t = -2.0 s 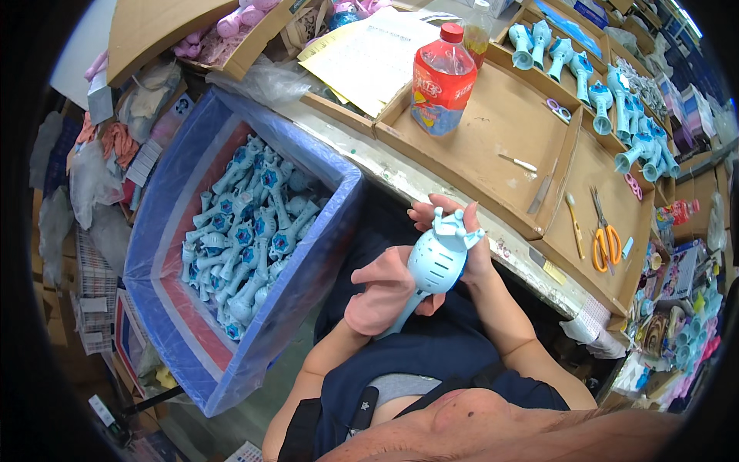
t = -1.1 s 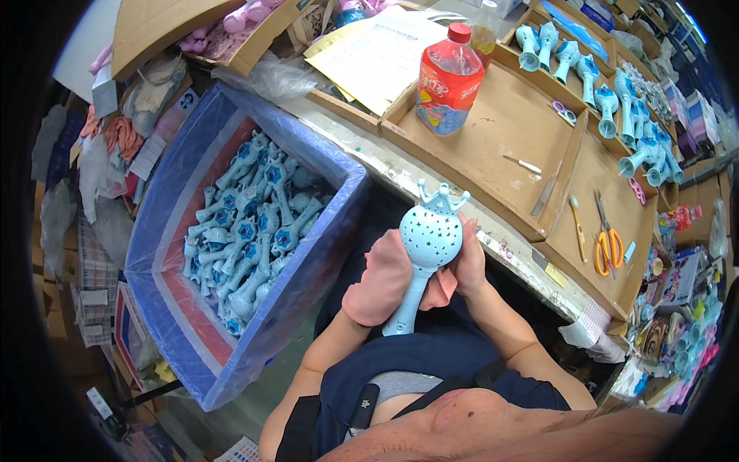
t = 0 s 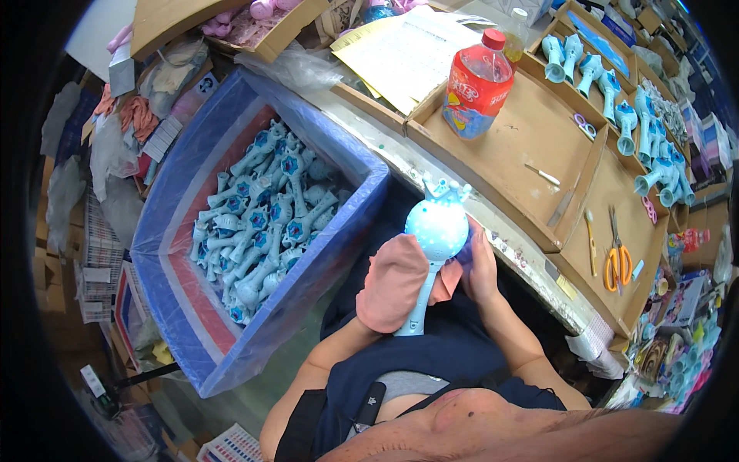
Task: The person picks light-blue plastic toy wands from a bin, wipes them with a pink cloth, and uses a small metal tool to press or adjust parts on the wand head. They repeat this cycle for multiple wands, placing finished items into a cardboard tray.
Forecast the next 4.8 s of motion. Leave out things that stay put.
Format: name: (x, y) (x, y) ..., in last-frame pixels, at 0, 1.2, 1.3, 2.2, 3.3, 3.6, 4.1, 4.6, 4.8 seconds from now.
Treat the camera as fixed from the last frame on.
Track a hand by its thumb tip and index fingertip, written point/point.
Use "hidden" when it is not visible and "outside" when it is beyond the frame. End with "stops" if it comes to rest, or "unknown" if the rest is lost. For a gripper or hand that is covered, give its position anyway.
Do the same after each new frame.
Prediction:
light-blue toy wand: (433, 247) (631, 103) (629, 92) hidden (631, 98) stops
light-blue toy wand: hidden hidden hidden hidden (332, 266) (354, 254) (346, 218) (358, 237) (366, 234)
pink cloth: (394, 283) (264, 275) (247, 277) (233, 267) (316, 215) (294, 254) (322, 269) (325, 267) (318, 261)
left hand: (431, 266)/(425, 262) (242, 253)/(244, 251) (212, 263)/(238, 243) (239, 230)/(241, 230) (274, 235)/(285, 210) (308, 240)/(326, 213) (310, 230)/(367, 224) (362, 217)/(334, 206) (368, 229)/(346, 209)
right hand: (478, 230)/(455, 213) (637, 102)/(633, 103) (642, 103)/(636, 102) (341, 204)/(335, 197) (390, 323)/(379, 305) (397, 315)/(389, 296) (373, 273)/(384, 254) (383, 304)/(371, 259) (395, 291)/(403, 270)

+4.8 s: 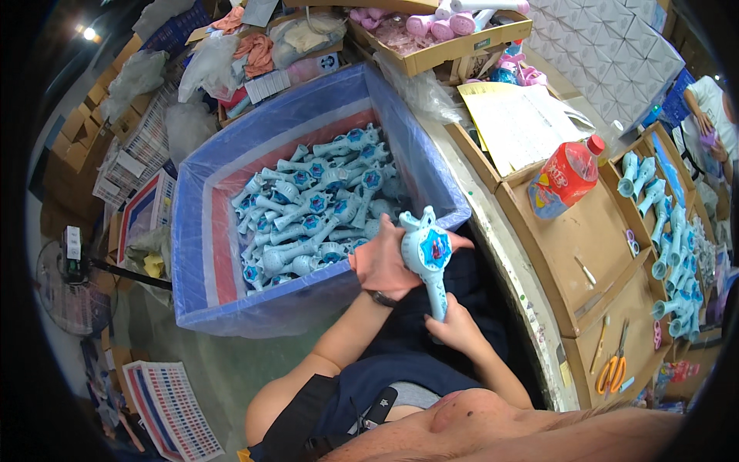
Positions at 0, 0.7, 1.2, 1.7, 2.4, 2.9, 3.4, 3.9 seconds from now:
light-blue toy wand: (428, 259) (453, 310) (452, 314) (457, 313) (467, 274) (462, 271) (464, 269) (468, 274)
pink cloth: (385, 261) (437, 276) (435, 265) (444, 267) (424, 292) (418, 298) (421, 298) (427, 307)
left hand: (443, 253)/(428, 230) (445, 259)/(452, 252) (436, 250)/(453, 247) (446, 269)/(463, 265) (484, 278)/(495, 283) (472, 274)/(469, 259) (469, 263)/(477, 274) (455, 260)/(472, 259)
right hand: (424, 320)/(437, 306) (461, 366)/(481, 351) (461, 365)/(480, 351) (463, 365)/(482, 351) (440, 337)/(445, 338) (466, 283)/(476, 279) (490, 286)/(501, 280) (497, 280)/(500, 283)

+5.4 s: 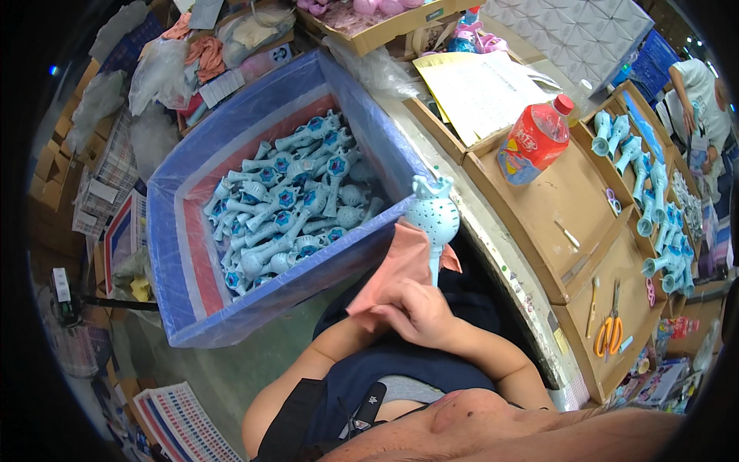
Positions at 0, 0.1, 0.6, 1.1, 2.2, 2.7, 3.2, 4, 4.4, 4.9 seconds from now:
light-blue toy wand: (434, 231) (441, 236) (448, 231) (419, 242) (420, 235) (490, 237) (483, 248) (484, 251) (482, 259) (484, 248)
pink cloth: (395, 268) (386, 262) (401, 258) (388, 270) (392, 273) (426, 306) (421, 314) (421, 297) (422, 311) (420, 293)
left hand: (433, 242)/(455, 266) (440, 243)/(458, 264) (402, 207)/(452, 217) (378, 227)/(446, 226) (437, 266)/(444, 244) (479, 310)/(473, 307) (469, 315)/(465, 324) (472, 281)/(470, 290) (463, 299)/(466, 275) (463, 287)/(463, 261)
right hand: (372, 309)/(378, 299) (352, 314)/(349, 295) (422, 317)/(426, 298) (410, 309)/(428, 280) (440, 301)/(438, 268) (514, 215)/(507, 194) (525, 231)/(489, 207) (496, 239)/(505, 218) (529, 245)/(477, 223) (486, 247)/(474, 229)

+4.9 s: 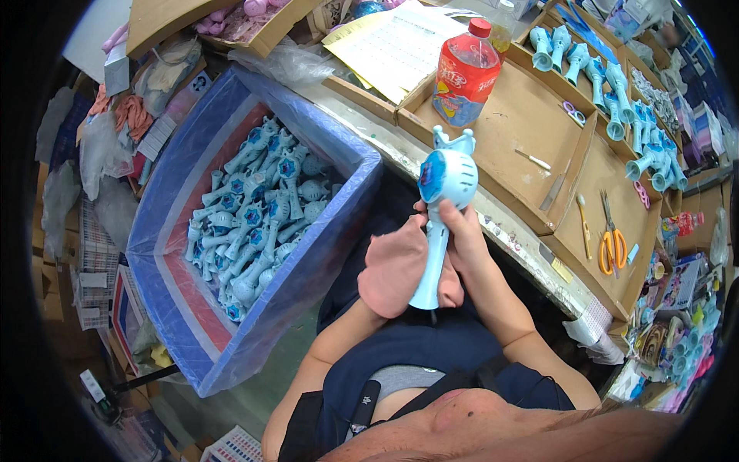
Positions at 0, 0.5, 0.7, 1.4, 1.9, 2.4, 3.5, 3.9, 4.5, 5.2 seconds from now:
light-blue toy wand: (445, 202) (459, 194) (425, 225) (392, 247) (404, 237) (410, 246) (425, 268) (427, 266) (430, 254) (425, 247)
pink cloth: (395, 268) (387, 253) (362, 244) (358, 269) (355, 264) (356, 262) (359, 284) (356, 276) (354, 262) (372, 269)
left hand: (437, 247)/(428, 222) (393, 215)/(433, 222) (340, 203)/(377, 201) (343, 206)/(402, 211) (393, 231)/(393, 211) (401, 237)/(408, 216) (399, 271)/(385, 243) (400, 265)/(402, 251) (369, 210)/(432, 216) (372, 205)/(429, 210)
right hand: (443, 201)/(430, 186) (444, 213)/(438, 201) (419, 255)/(424, 234) (403, 284)/(414, 242) (411, 273)/(424, 236) (425, 283)/(432, 248) (419, 285)/(422, 260) (423, 281)/(432, 255) (425, 294)/(422, 272) (448, 262)/(427, 294)

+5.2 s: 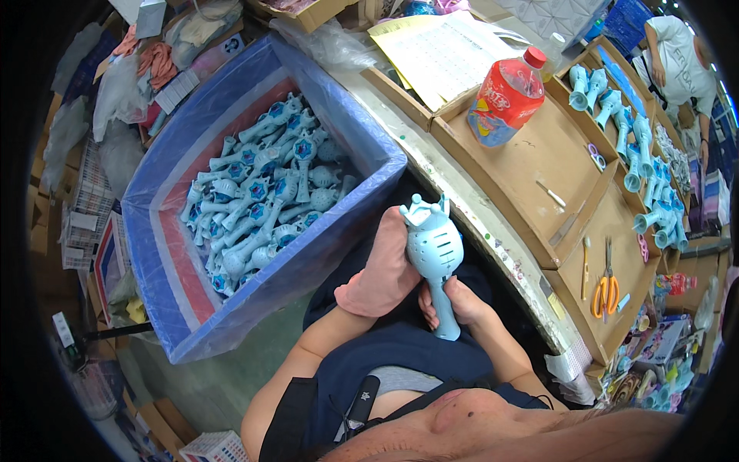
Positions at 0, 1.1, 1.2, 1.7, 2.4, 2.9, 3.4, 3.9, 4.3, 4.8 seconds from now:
light-blue toy wand: (435, 259) (428, 257) (434, 257) (493, 262) (514, 266) (515, 268) (517, 269) (514, 270) (515, 269) (523, 266)
pink cloth: (381, 271) (379, 269) (381, 269) (443, 271) (469, 283) (469, 285) (470, 285) (465, 288) (466, 287) (473, 285)
small metal blade with yellow handle: (554, 303) (554, 303) (554, 303) (554, 294) (583, 256) (577, 256) (571, 258) (565, 259) (563, 264) (559, 269)
left hand: (395, 208)/(448, 224) (409, 221)/(441, 224) (434, 250)/(439, 231) (481, 234)/(501, 277) (514, 283)/(509, 259) (511, 288)/(510, 273) (508, 296)/(509, 269) (505, 296)/(502, 285) (507, 294)/(503, 288) (518, 288)/(516, 282)
right hand: (454, 278)/(425, 304) (448, 269)/(412, 287) (451, 265)/(412, 285) (539, 309)/(551, 298) (554, 269)/(561, 272) (545, 266)/(556, 270) (545, 268)/(555, 275) (547, 271)/(556, 278) (550, 275)/(560, 281) (550, 277)/(559, 284)

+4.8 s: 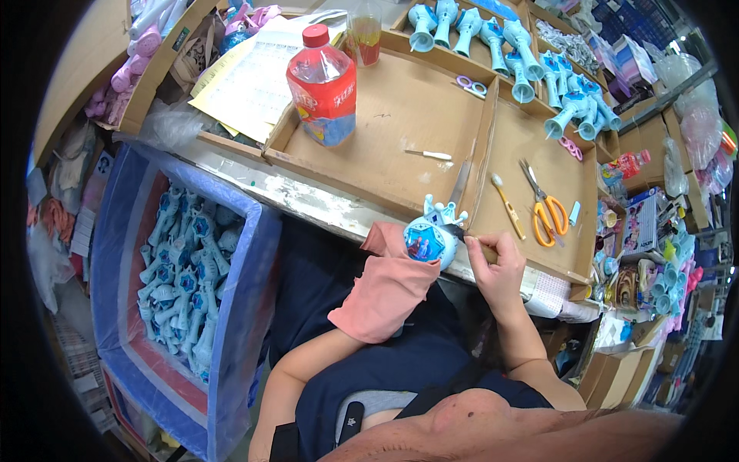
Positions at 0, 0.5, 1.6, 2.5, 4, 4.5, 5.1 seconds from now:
light-blue toy wand: (428, 247) (410, 249) (524, 77) hidden hidden hidden hidden
pink cloth: (383, 291) (370, 292) (242, 303) (172, 336) (169, 356) stops
small metal blade with yellow handle: (464, 236) (474, 250) (481, 255) stops
left hand: (433, 273)/(429, 266) (414, 272)/(415, 282) (206, 275)/(219, 258) (139, 321)/(156, 307) (142, 342)/(151, 326) stops
right hand: (466, 242)/(480, 244) (472, 254)/(484, 249) (520, 52)/(519, 64) (397, 224)/(408, 215) (392, 248)/(391, 237) (342, 215)/(352, 207) (360, 254)/(370, 240)

